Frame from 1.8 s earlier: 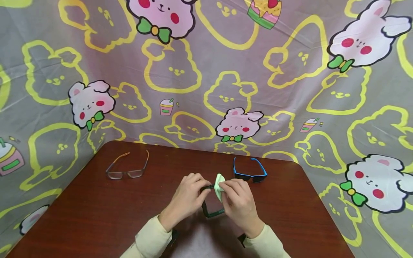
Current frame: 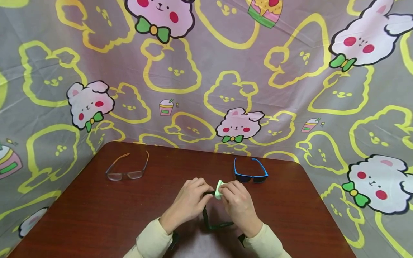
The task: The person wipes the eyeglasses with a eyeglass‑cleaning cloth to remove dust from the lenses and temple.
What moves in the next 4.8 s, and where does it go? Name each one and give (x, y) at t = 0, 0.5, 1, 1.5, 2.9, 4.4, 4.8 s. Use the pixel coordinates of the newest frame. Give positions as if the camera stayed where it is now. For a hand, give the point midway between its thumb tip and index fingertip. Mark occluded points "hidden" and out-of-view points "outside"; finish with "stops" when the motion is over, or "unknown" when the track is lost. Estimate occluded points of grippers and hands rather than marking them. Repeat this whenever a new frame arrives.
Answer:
dark green sunglasses: (206, 216) (206, 217) (205, 216) (203, 214) (200, 214) (175, 187) (175, 183)
light green cleaning cloth: (219, 189) (221, 190) (223, 189) (227, 189) (234, 190) (246, 192) (245, 195)
left hand: (214, 194) (213, 196) (211, 195) (209, 194) (201, 193) (157, 172) (156, 174)
right hand: (220, 192) (222, 193) (225, 192) (228, 191) (238, 190) (252, 195) (251, 198)

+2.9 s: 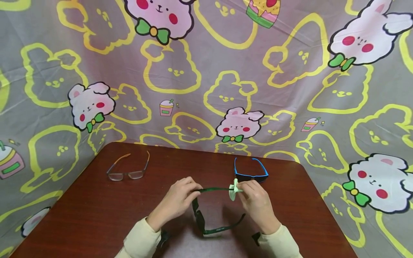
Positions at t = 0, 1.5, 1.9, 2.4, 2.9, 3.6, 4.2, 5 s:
dark green sunglasses: (199, 213) (175, 187) (175, 183) (172, 180) stops
light green cleaning cloth: (234, 189) (246, 191) (245, 195) (244, 199) (244, 203) (246, 206) (246, 209) (244, 212)
left hand: (201, 192) (158, 172) (156, 174) (151, 175) (151, 175) (182, 168) (219, 178) (235, 176)
right hand: (237, 189) (252, 195) (251, 198) (249, 200) (249, 204) (250, 206) (249, 209) (247, 212)

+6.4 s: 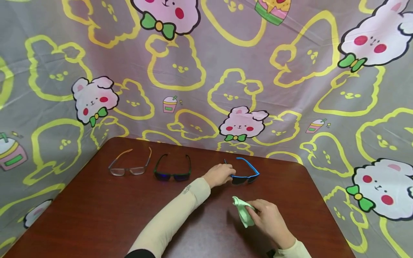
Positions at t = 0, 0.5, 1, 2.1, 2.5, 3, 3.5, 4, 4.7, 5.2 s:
blue-framed sunglasses: (244, 176) (242, 173) (244, 171) (234, 172) (235, 177) stops
light green cleaning cloth: (244, 211) (244, 211) (246, 206) (261, 192) (264, 188) (257, 186) (252, 175) (251, 173) (243, 177) (246, 179)
left hand: (232, 179) (235, 175) (233, 168) (215, 171) (215, 177) (217, 177) (216, 177) (217, 175) (220, 176) (217, 174)
right hand: (245, 208) (246, 208) (249, 205) (265, 187) (269, 183) (259, 180) (256, 182) (255, 181) (247, 185) (250, 186)

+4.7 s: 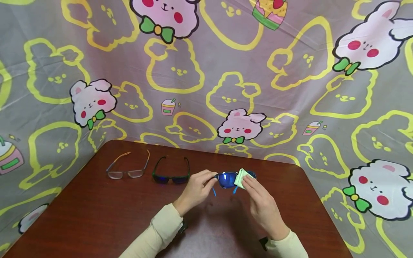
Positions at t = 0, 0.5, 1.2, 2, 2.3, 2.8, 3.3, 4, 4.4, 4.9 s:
blue-framed sunglasses: (237, 179) (236, 177) (239, 181) (238, 182) (238, 182) (236, 180) (239, 181) (237, 180) (232, 174) (229, 173)
light green cleaning cloth: (242, 178) (245, 181) (248, 176) (239, 176) (235, 178) (229, 183) (230, 178) (223, 183) (226, 189) (249, 194)
left hand: (218, 178) (215, 176) (219, 181) (221, 182) (221, 181) (219, 179) (221, 181) (219, 178) (213, 175) (209, 174)
right hand: (246, 187) (249, 188) (252, 184) (241, 185) (238, 187) (233, 191) (233, 187) (226, 193) (232, 195) (254, 188)

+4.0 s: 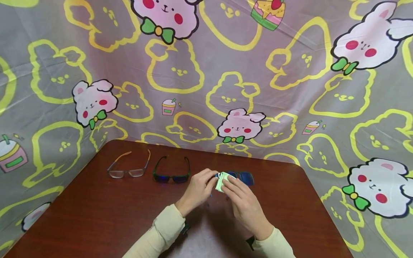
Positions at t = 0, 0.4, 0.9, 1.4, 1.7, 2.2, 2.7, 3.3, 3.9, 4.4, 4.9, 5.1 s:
blue-framed sunglasses: (237, 178) (232, 172) (229, 172) (231, 178) (233, 181) (234, 184) (234, 184) (230, 187) (228, 186) (227, 184) (226, 180) (226, 180)
light green cleaning cloth: (223, 181) (226, 187) (248, 192) (256, 187) (255, 188) (254, 189) (255, 187) (252, 185) (251, 180) stops
left hand: (218, 177) (213, 173) (209, 172) (210, 176) (212, 178) (213, 182) (213, 179) (210, 177) stops
right hand: (225, 191) (232, 193) (253, 186) (262, 182) (258, 181) (257, 180) (260, 180) (256, 183) (254, 184) (253, 183) (254, 183) (250, 184)

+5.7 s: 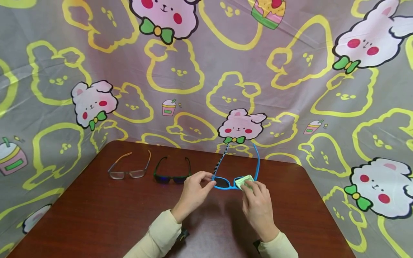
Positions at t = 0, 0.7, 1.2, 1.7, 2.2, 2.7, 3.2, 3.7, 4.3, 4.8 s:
light green cleaning cloth: (244, 182) (238, 183) (242, 182) (243, 182) (246, 181) (242, 184) (237, 186) (232, 180) (230, 181) (228, 181)
right hand: (242, 189) (237, 191) (242, 190) (241, 189) (243, 187) (241, 190) (240, 188) (235, 185) (231, 190) (229, 190)

